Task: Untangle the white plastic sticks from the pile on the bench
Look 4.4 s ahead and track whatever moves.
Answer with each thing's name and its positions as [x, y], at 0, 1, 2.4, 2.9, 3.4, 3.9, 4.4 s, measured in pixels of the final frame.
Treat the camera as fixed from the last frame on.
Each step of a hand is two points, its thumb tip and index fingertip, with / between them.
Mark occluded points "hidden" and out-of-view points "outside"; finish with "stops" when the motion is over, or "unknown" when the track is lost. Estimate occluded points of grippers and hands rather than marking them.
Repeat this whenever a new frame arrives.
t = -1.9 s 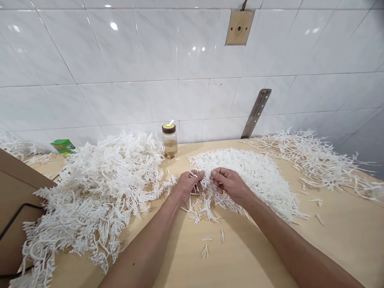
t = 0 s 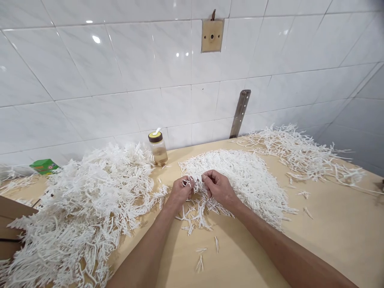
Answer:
left hand: [198, 181]/[194, 186] [198, 180]/[192, 185] [195, 179]/[193, 185] [197, 181]/[193, 187] [198, 178]/[196, 183] [195, 186]/[194, 190] [192, 189]/[193, 192]
right hand: [203, 176]/[204, 180] [203, 178]/[201, 181] [202, 178]/[203, 179] [202, 178]/[198, 180] [202, 180]/[199, 180] [204, 184]/[203, 185] [202, 184]/[202, 186]

